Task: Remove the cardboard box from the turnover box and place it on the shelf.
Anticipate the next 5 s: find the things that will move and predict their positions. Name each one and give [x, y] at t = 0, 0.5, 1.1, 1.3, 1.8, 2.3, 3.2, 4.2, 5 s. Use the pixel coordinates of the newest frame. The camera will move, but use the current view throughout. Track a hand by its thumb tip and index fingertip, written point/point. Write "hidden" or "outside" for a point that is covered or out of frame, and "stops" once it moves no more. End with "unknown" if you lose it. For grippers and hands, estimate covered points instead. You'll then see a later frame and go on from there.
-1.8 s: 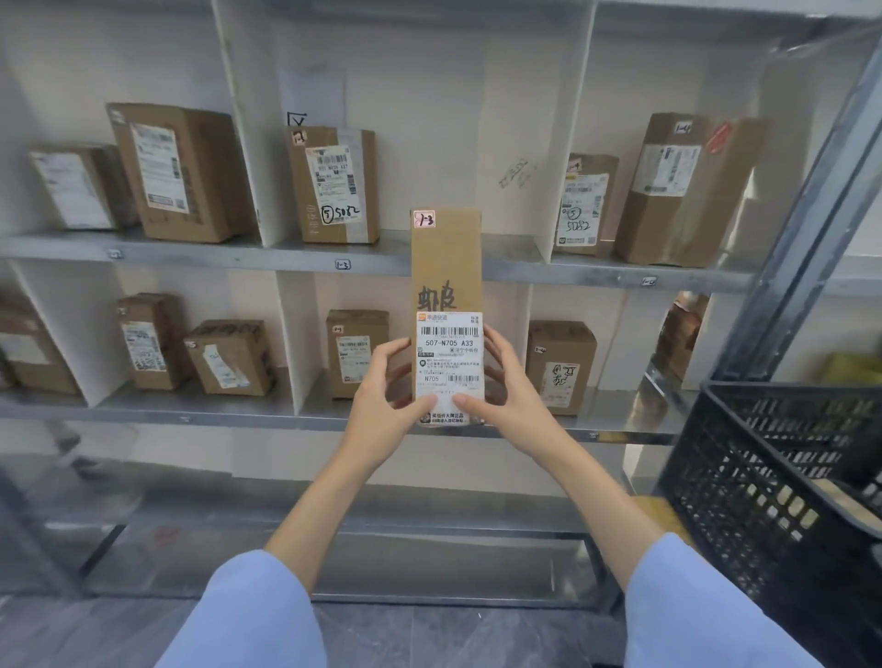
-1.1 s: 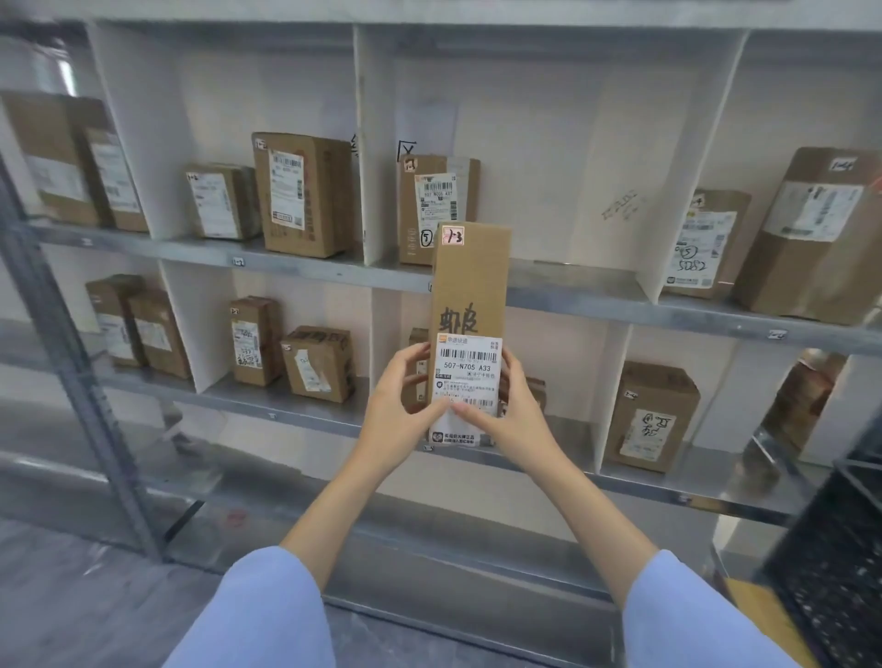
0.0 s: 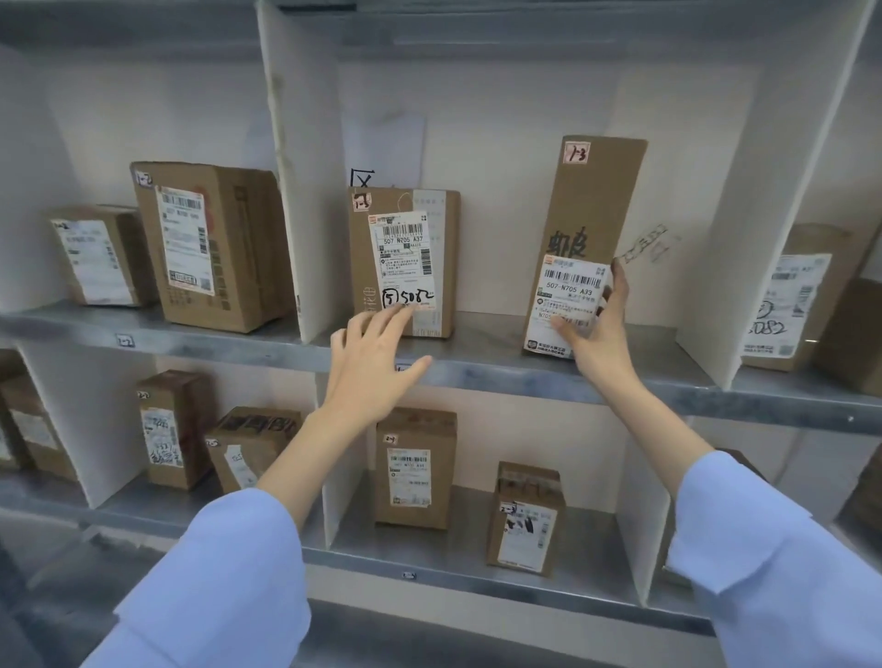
tall narrow cardboard box marked 1-3: [583, 248] [571, 248] [559, 244] stops
left hand: [426, 351]/[410, 300] [450, 356]/[435, 303] [576, 476]/[554, 401] [674, 557]/[637, 460] outside outside outside outside outside
right hand: [557, 321]/[613, 265] [552, 323]/[613, 273] [675, 460]/[703, 397] [767, 543]/[795, 467] outside outside outside outside outside

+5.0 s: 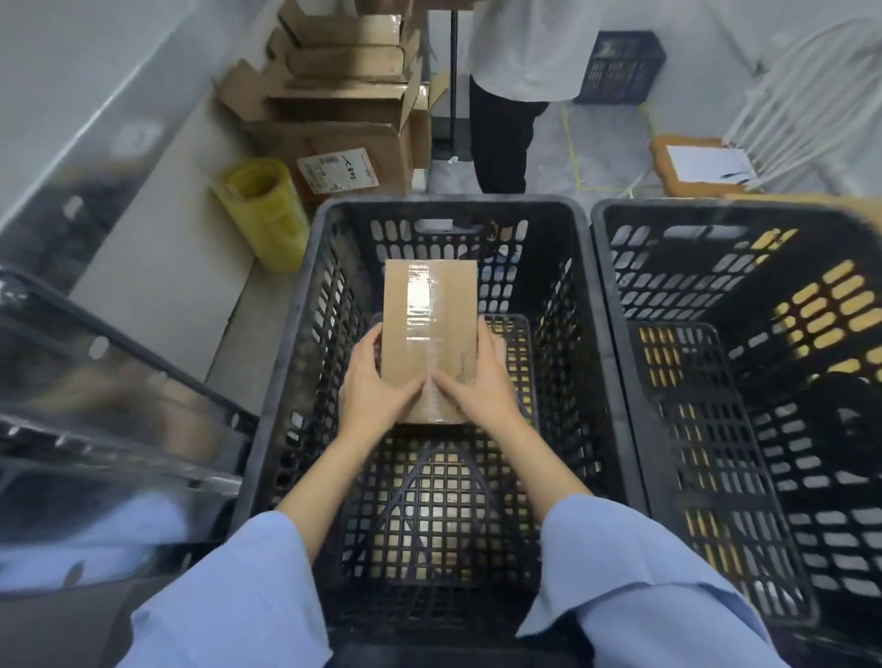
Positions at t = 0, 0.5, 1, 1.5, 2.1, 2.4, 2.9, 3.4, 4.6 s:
taped cardboard box marked 2-4: [429, 337] [427, 293] [521, 335] outside hidden hidden hidden hidden hidden
left hand: [429, 373]/[383, 322] [423, 333]/[366, 274] [491, 381]/[365, 293] outside unknown
right hand: [429, 373]/[480, 313] [434, 327]/[486, 256] [510, 352]/[555, 213] outside/[568, 429] unknown

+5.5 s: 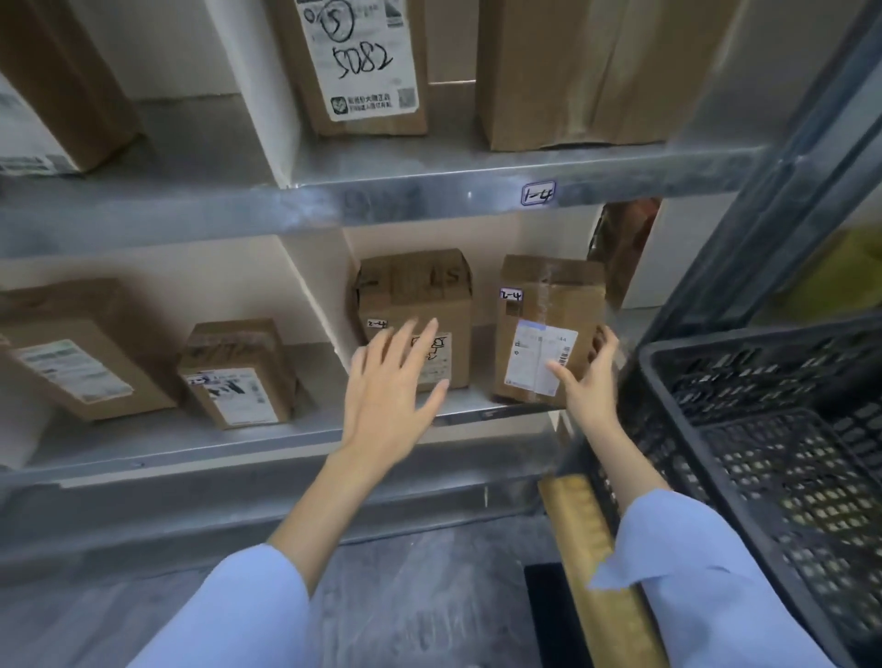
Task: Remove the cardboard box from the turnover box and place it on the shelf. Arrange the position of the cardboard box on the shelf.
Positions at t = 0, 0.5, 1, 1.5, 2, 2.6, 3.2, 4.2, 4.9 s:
large cardboard box with red sticker marked 1-4: [599, 69] [599, 69] [599, 69] [599, 69] [599, 69] [599, 69] [599, 69] outside outside
left hand: [443, 375]/[428, 319] [442, 359]/[423, 310] [439, 367]/[423, 311] [434, 359]/[418, 306] [430, 354]/[418, 307] [432, 353]/[420, 295] [446, 263]/[431, 173] [532, 144]/[527, 12] [476, 148]/[452, 65]
right hand: [547, 365]/[594, 322] [540, 351]/[578, 313] [547, 354]/[591, 319] [547, 350]/[594, 313] [550, 348]/[582, 310] [551, 327]/[601, 296] [623, 235]/[684, 174] [633, 120]/outside [640, 117]/[716, 10]

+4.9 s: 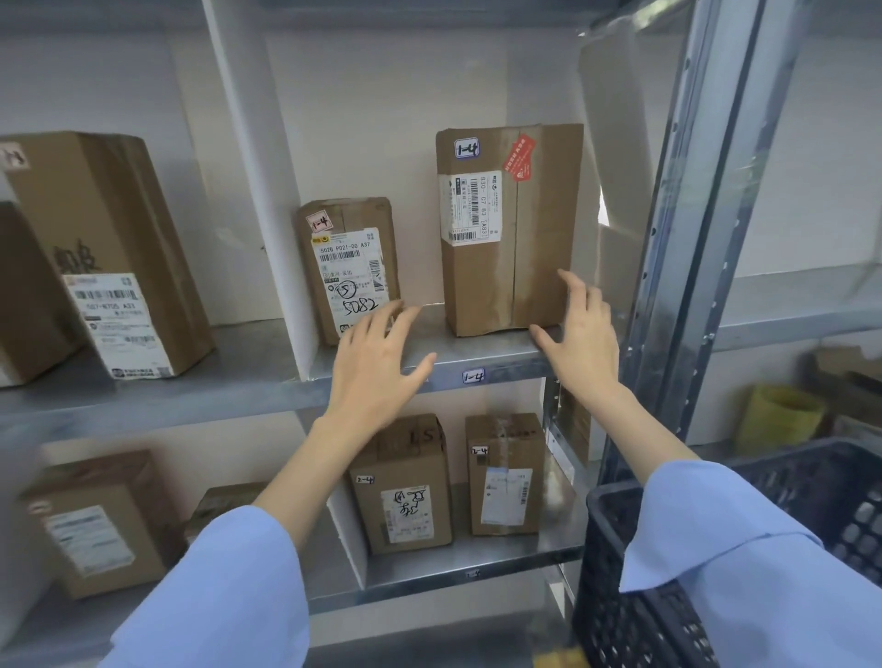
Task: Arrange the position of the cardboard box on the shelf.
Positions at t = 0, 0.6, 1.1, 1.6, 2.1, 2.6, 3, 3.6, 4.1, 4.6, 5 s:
large cardboard box with red sticker marked 1-4: [509, 229] [510, 249] [510, 249] [510, 249] [510, 249] [510, 249] [510, 249] hidden hidden hidden hidden
small cardboard box with scribbled label marked 2-3: [220, 504] [220, 504] [220, 504] [220, 504] [220, 504] [220, 504] [220, 504] [220, 504] [246, 527] [255, 516] [260, 517]
left hand: [428, 352]/[412, 308] [424, 362]/[405, 316] [191, 374]/[166, 324] outside outside outside outside [59, 551]/[49, 515] [60, 544]/[57, 496] [55, 544]/[53, 494] [5, 570]/[7, 526]
right hand: [535, 327]/[561, 275] [505, 324]/[522, 282] [307, 349]/[321, 301] [140, 373]/[134, 313] [151, 370]/[134, 296] [152, 360]/[146, 293] [142, 452]/[139, 406] [222, 556]/[234, 496] [250, 557]/[253, 497] [256, 545]/[264, 487] [206, 533]/[237, 480]

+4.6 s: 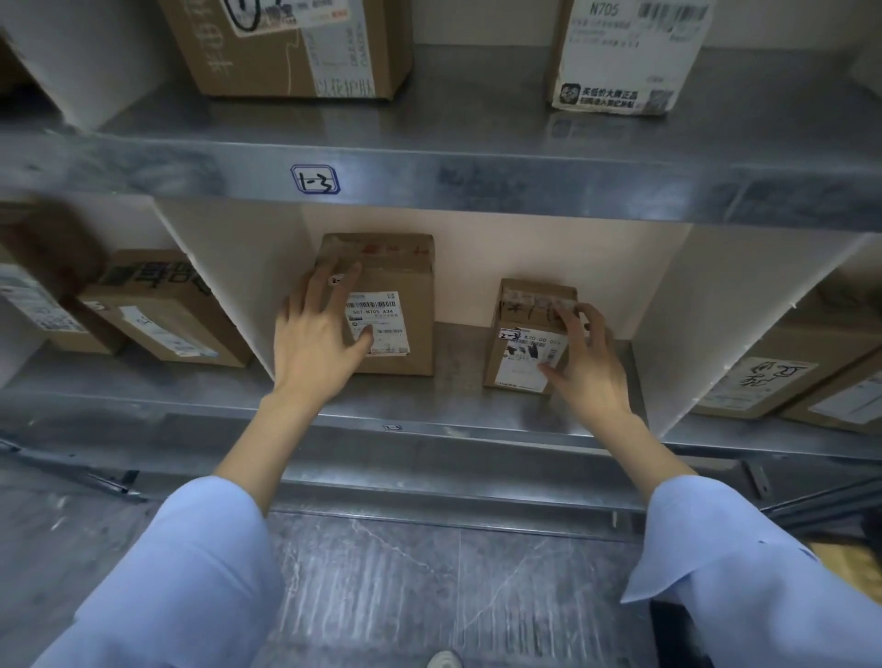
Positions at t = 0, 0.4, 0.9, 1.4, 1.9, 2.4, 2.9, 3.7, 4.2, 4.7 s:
small cardboard box with black print and torn label: [165, 309] [165, 309] [165, 309] [165, 309] [165, 309] [165, 309] [167, 305] [138, 309] [146, 308] [146, 308]
left hand: [368, 330]/[350, 271] [365, 358]/[340, 303] [189, 441]/[142, 364] [34, 385]/outside outside [1, 298]/outside outside outside outside outside
right hand: [545, 371]/[559, 311] [535, 357]/[565, 301] [385, 382]/[403, 297] [209, 391]/[241, 315] [131, 364]/[181, 305] [112, 345]/[150, 285] [162, 337]/[175, 284] [128, 331]/[149, 265] outside outside

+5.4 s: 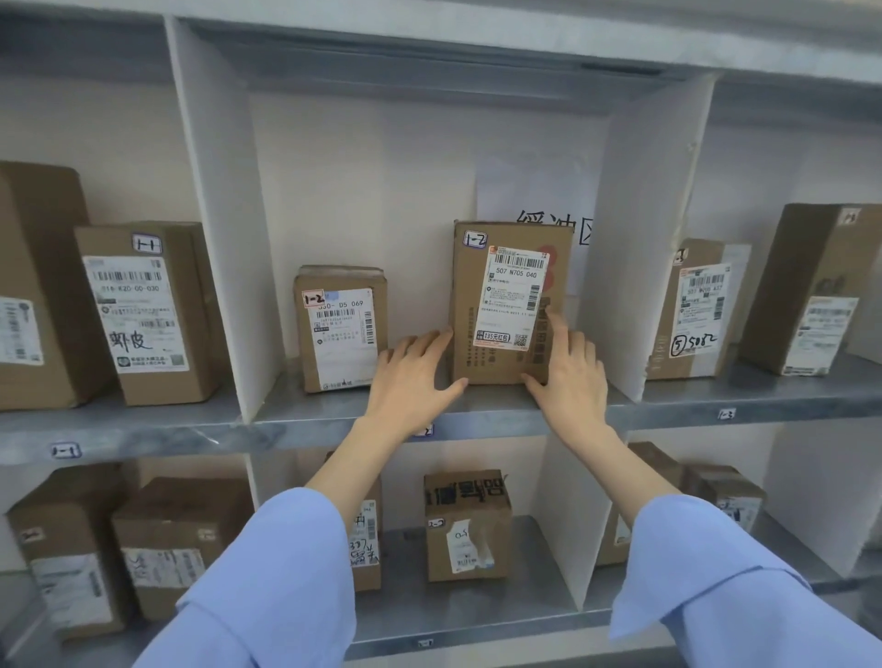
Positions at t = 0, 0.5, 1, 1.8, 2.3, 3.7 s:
squat cardboard box with sideways label marked 2-1: [179, 544] [179, 544] [179, 544] [179, 544] [179, 544] [200, 544]
left hand: [462, 375]/[447, 326] [427, 397]/[405, 344] [182, 483]/[151, 405] [3, 434]/[1, 383] [13, 429]/[14, 383] [53, 556]/[62, 506]
right hand: [524, 380]/[552, 314] [518, 377]/[541, 324] [291, 446]/[312, 363] [138, 421]/[158, 368] [136, 419]/[165, 370] [238, 568]/[216, 512]

